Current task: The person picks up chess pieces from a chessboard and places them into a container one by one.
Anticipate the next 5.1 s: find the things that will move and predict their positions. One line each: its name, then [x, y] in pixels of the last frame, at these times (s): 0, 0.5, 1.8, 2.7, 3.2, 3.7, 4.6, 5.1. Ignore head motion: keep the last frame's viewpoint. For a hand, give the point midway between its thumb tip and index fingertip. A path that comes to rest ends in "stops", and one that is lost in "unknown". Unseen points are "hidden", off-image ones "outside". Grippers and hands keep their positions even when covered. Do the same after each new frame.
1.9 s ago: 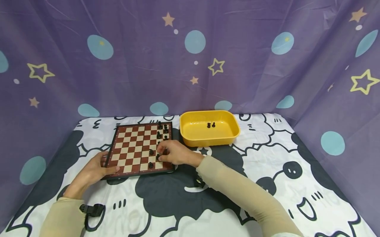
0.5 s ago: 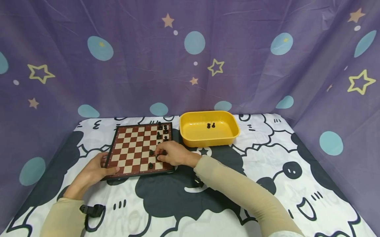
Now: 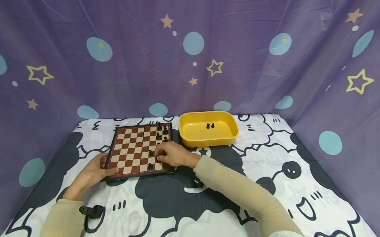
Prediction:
black chess pawn: [157, 157] [159, 157] [184, 148] [199, 136] [203, 129] stops
right hand: [152, 157] [154, 156] [179, 148] [194, 135] [198, 127] stops

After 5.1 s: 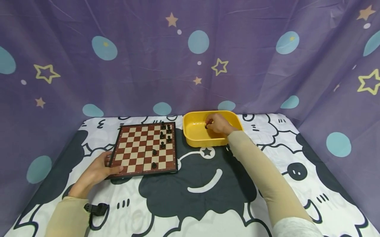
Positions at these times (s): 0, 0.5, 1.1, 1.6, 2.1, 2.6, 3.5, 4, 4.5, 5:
right hand: [202, 125] [198, 125] [195, 128] [191, 131] [187, 136] [177, 146] [157, 161] [150, 163] [148, 164] [148, 165]

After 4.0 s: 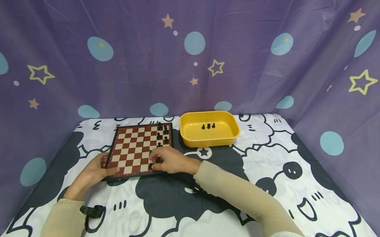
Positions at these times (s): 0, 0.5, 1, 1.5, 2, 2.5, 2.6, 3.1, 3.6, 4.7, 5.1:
black chess pawn: [151, 166] [151, 166] [150, 166] [149, 166] [154, 164] [168, 157] [171, 155] [185, 143] [194, 134] [198, 126] [198, 128]
right hand: [147, 164] [145, 165] [145, 166] [144, 166] [149, 163] [162, 156] [165, 154] [180, 143] [188, 133] [193, 123] [193, 125]

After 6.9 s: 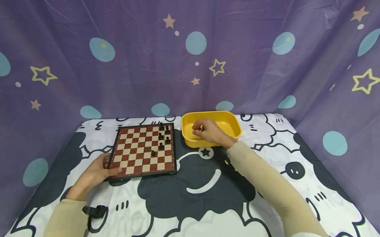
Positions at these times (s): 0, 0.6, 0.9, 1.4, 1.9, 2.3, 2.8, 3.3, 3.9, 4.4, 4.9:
black chess rook: [153, 153] [153, 153] [153, 153] [153, 153] [153, 153] [153, 153] [153, 153] [153, 153] [154, 153] [163, 153] [173, 149]
right hand: [188, 131] [182, 136] [175, 141] [160, 148] [152, 151] [149, 152] [147, 153] [147, 153] [148, 153] [157, 152] [168, 149]

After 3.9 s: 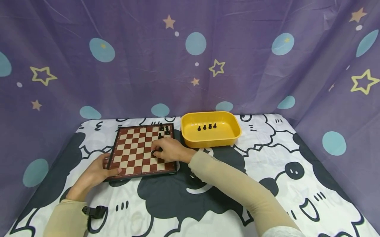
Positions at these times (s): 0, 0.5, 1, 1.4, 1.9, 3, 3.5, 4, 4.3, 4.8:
black chess rook: [154, 153] [162, 153] [173, 150] [181, 141] [191, 132] [193, 127] stops
right hand: [148, 153] [157, 152] [167, 149] [177, 140] [186, 132] [189, 127] [188, 128] stops

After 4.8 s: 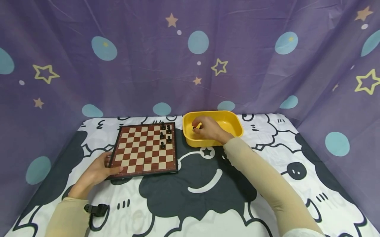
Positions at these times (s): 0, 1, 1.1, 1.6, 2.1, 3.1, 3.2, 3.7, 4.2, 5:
right hand: [188, 128] [183, 138] [181, 139] [170, 140] [159, 143] [156, 143] [156, 144] [156, 144] [156, 144] [163, 144]

